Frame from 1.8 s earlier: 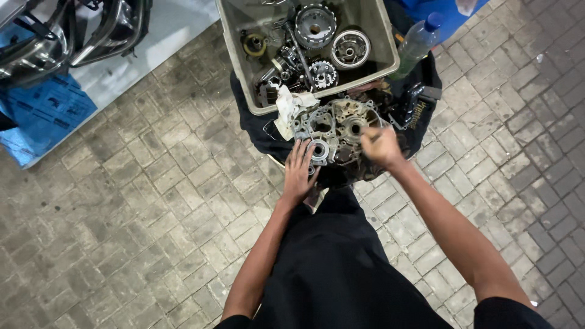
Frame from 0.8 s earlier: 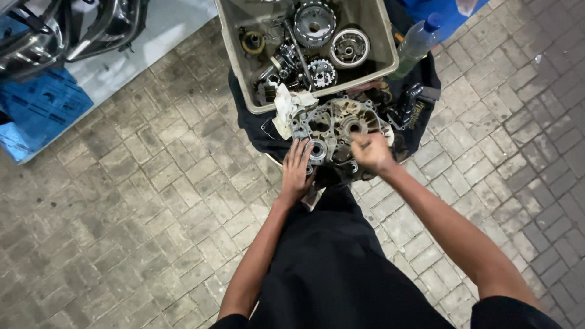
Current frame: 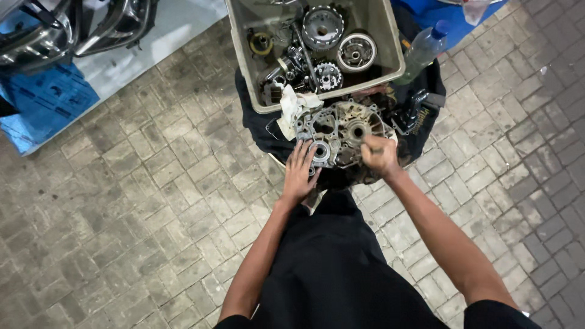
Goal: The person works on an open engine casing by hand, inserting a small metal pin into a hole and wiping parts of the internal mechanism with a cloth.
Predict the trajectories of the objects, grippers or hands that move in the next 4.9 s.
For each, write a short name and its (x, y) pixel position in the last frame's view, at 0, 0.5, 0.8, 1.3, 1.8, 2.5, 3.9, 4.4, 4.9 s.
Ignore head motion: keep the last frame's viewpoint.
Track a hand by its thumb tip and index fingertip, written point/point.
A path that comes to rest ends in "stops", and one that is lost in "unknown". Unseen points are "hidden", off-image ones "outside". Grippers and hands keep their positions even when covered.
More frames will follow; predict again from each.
thin dark metal tool: (377, 150) (372, 159) (378, 144) (364, 145) (373, 141) (356, 141) (385, 160) stops
right hand: (365, 146)/(364, 149) (358, 152)/(359, 158) (362, 138)/(359, 143) (354, 142)/(350, 138) (361, 148)/(353, 142) (352, 149)/(348, 148) (377, 149)/(372, 154) stops

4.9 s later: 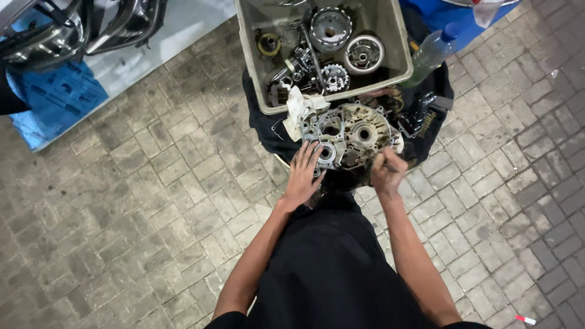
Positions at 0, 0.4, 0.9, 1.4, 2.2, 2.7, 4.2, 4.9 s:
thin dark metal tool: (389, 166) (388, 160) (386, 170) (414, 165) (386, 151) (385, 153) (367, 152) (375, 161)
right hand: (383, 154)/(376, 157) (383, 151)/(377, 155) (381, 156)/(375, 163) (408, 149)/(396, 148) (372, 147)/(368, 149) (372, 149)/(374, 154) (351, 150)/(357, 160) (361, 160)/(367, 168)

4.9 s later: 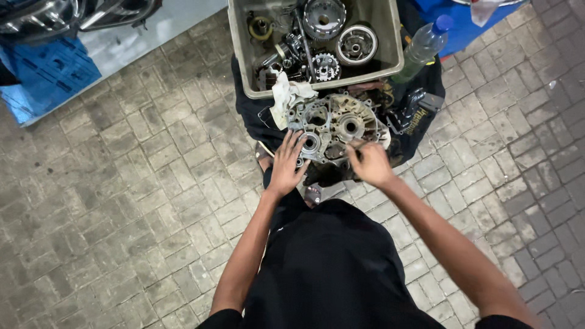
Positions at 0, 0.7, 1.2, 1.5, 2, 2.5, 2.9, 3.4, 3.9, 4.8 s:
thin dark metal tool: (357, 154) (355, 152) (346, 145) (354, 142) (353, 147) (344, 155) (357, 153) (373, 141) (374, 127) (354, 138)
right hand: (343, 151)/(349, 161) (346, 155)/(356, 162) (339, 151)/(346, 156) (345, 145)/(352, 152) (340, 150)/(345, 157) (332, 149)/(344, 161) (346, 151)/(353, 157) (359, 137)/(356, 140) (356, 126)/(356, 137) (345, 141)/(342, 142)

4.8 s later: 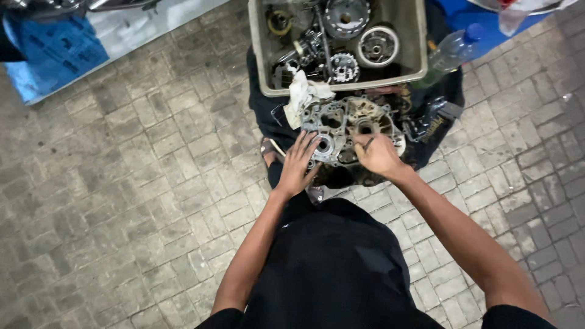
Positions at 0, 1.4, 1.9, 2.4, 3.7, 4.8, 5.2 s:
thin dark metal tool: (368, 143) (357, 155) (385, 135) (367, 144) (362, 136) (366, 136) (367, 135)
right hand: (359, 145)/(355, 146) (350, 161)/(345, 156) (368, 137)/(364, 139) (355, 154)/(349, 152) (352, 146)/(344, 141) (352, 143)/(347, 137) (355, 139)/(350, 134)

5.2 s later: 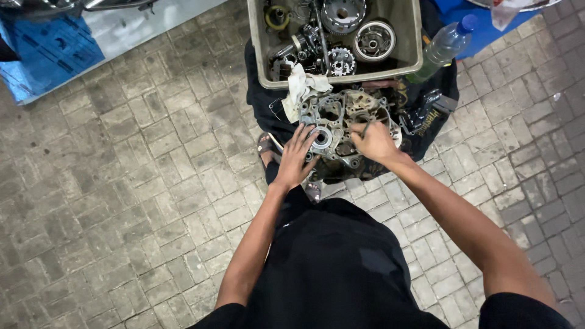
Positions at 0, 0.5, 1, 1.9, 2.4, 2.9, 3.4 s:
thin dark metal tool: (365, 129) (361, 133) (362, 129) (384, 131) (370, 141) (360, 140) (357, 133)
right hand: (353, 133)/(348, 129) (349, 142)/(345, 140) (349, 137)/(343, 133) (367, 137)/(369, 145) (362, 143)/(359, 139) (356, 149)/(366, 155) (347, 133)/(366, 150)

